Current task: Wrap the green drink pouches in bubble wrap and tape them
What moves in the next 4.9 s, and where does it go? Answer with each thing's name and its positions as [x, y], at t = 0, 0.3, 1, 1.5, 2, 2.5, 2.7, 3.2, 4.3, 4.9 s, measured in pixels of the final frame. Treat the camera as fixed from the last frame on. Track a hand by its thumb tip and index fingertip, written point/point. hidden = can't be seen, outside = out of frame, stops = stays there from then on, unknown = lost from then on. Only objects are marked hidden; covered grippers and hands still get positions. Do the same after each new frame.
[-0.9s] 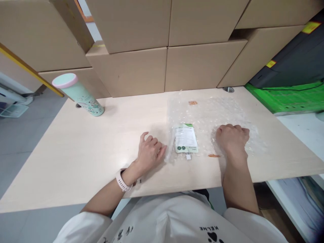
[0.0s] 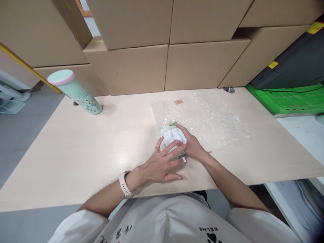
green and white drink pouch: [174, 140] [188, 135] [168, 139] [168, 140] [171, 140] [168, 144] [168, 145] [168, 144] [174, 143] [172, 146]
bubble wrap sheet with orange tape: [197, 123] [204, 124] [202, 125] [203, 125] [207, 125] [191, 125] [192, 125] [193, 127] [182, 128] [171, 131]
left hand: [182, 179]/[183, 162] [167, 150]/[163, 154] [154, 140]/[152, 131] [156, 141]/[152, 130] [164, 147]/[165, 134] [173, 157]/[179, 148] [174, 157]/[178, 148] [161, 143]/[156, 133] [163, 143]/[158, 131] [180, 166]/[186, 148]
right hand: [176, 141]/[174, 125] [192, 134]/[188, 124] [172, 140]/[169, 133] [176, 140]/[174, 129] [177, 137]/[169, 139] [175, 139]/[180, 147] [178, 138]/[178, 135] [177, 141]/[172, 140] [179, 141]/[178, 141] [186, 141]/[183, 145]

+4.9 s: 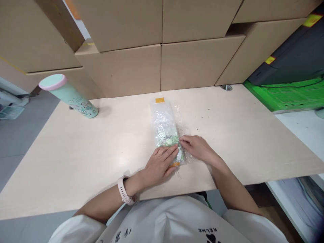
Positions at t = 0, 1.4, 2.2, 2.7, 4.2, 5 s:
green and white drink pouch: [169, 147] [167, 147] [164, 155] [163, 141] [162, 138] [171, 151]
bubble wrap sheet with orange tape: [168, 132] [162, 131] [166, 156] [164, 142] [157, 113] [185, 125]
left hand: [177, 167]/[183, 150] [175, 166]/[179, 156] [142, 146]/[163, 134] [161, 143]/[154, 129] [157, 145]/[150, 127] [148, 135]/[146, 128]
right hand: [183, 142]/[180, 145] [173, 143]/[173, 138] [175, 157]/[174, 146] [178, 137]/[179, 126] [174, 142]/[177, 124] [200, 128]/[200, 120]

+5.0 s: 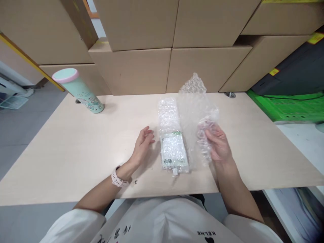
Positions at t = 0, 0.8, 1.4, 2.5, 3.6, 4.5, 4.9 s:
green and white drink pouch: [174, 151] [161, 153] [172, 148] [166, 143] [164, 144] [166, 143] [177, 144]
bubble wrap sheet with orange tape: [190, 126] [185, 132] [197, 133] [207, 134] [206, 134] [207, 134] [209, 134]
left hand: [152, 133]/[150, 127] [150, 131]/[153, 126] [173, 164]/[175, 155] [158, 136]/[157, 134] [152, 141]/[153, 141] [162, 143]/[161, 136] [177, 168]/[184, 152]
right hand: [204, 130]/[204, 123] [191, 153]/[174, 153] [190, 139]/[190, 144] [176, 134]/[176, 128] [174, 143]/[171, 140] [171, 147]/[168, 143] [176, 153]/[176, 152]

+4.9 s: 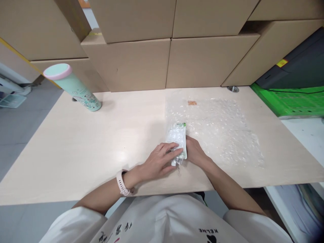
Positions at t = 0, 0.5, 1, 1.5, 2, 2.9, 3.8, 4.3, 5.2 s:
bubble wrap sheet with orange tape: [211, 131] [206, 127] [204, 125] [204, 125] [205, 126] [197, 126] [183, 124] [183, 124] [172, 131]
left hand: [177, 167]/[185, 150] [177, 163]/[184, 155] [176, 162]/[183, 156] [175, 162]/[182, 156] [170, 156]/[172, 144] [177, 167]/[178, 144] [173, 157]/[175, 143] [166, 146]/[162, 138] [180, 170]/[186, 154]
right hand: [177, 150]/[176, 150] [185, 130]/[179, 130] [180, 136]/[183, 137] [184, 133]/[189, 136] [186, 131]/[188, 134] [180, 138]/[177, 140] [181, 143]/[178, 141] [179, 143]/[179, 140] [186, 140]/[183, 143]

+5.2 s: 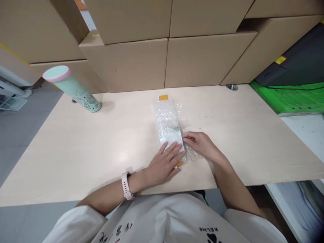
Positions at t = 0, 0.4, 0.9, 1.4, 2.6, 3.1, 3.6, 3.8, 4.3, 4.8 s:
green and white drink pouch: [171, 143] [171, 144] [172, 145] [173, 144] [165, 139] [164, 137] [163, 138] [164, 134] [168, 143] [178, 154]
bubble wrap sheet with orange tape: [171, 130] [172, 131] [171, 132] [171, 130] [166, 140] [165, 137] [164, 138] [163, 134] [169, 133] [194, 123]
left hand: [179, 169]/[185, 153] [179, 169]/[185, 154] [180, 169]/[184, 154] [181, 172]/[179, 164] [164, 139]/[160, 127] [167, 145]/[166, 128] [153, 133]/[147, 124] [157, 138]/[153, 126] [161, 145]/[158, 129] [151, 134]/[148, 126]
right hand: [185, 140]/[183, 142] [189, 137]/[200, 143] [180, 145]/[175, 146] [175, 142]/[178, 138] [178, 136]/[185, 126] [168, 146]/[165, 129] [180, 131]/[177, 129] [176, 138]/[175, 127] [175, 138]/[183, 119] [219, 124]/[227, 107]

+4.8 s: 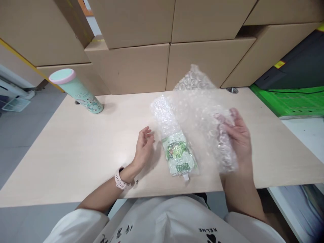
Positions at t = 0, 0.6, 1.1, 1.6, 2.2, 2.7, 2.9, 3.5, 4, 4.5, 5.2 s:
green and white drink pouch: [179, 156] [183, 152] [161, 162] [183, 143] [154, 145] [162, 149] [162, 150] [169, 145] stops
bubble wrap sheet with orange tape: [195, 125] [187, 132] [181, 135] [212, 130] [203, 131] [208, 130] [208, 130] [205, 131] [205, 131] [206, 131] [209, 130]
left hand: [153, 135]/[150, 127] [163, 143]/[163, 135] [145, 133]/[147, 128] [162, 147]/[166, 141] [149, 132]/[145, 125] [158, 137]/[152, 129] [155, 133]/[152, 131] [156, 138]/[152, 136] [156, 138]/[153, 136] [156, 138]/[152, 137] [161, 146]/[168, 145]
right hand: [221, 126]/[228, 109] [190, 139]/[184, 139] [184, 142]/[181, 144] [194, 134]/[197, 142] [172, 154]/[165, 145] [170, 146]/[167, 144] [170, 143]/[168, 143] [175, 135]/[173, 135] [177, 138]/[176, 128] [175, 140]/[173, 136] [170, 147]/[165, 136]

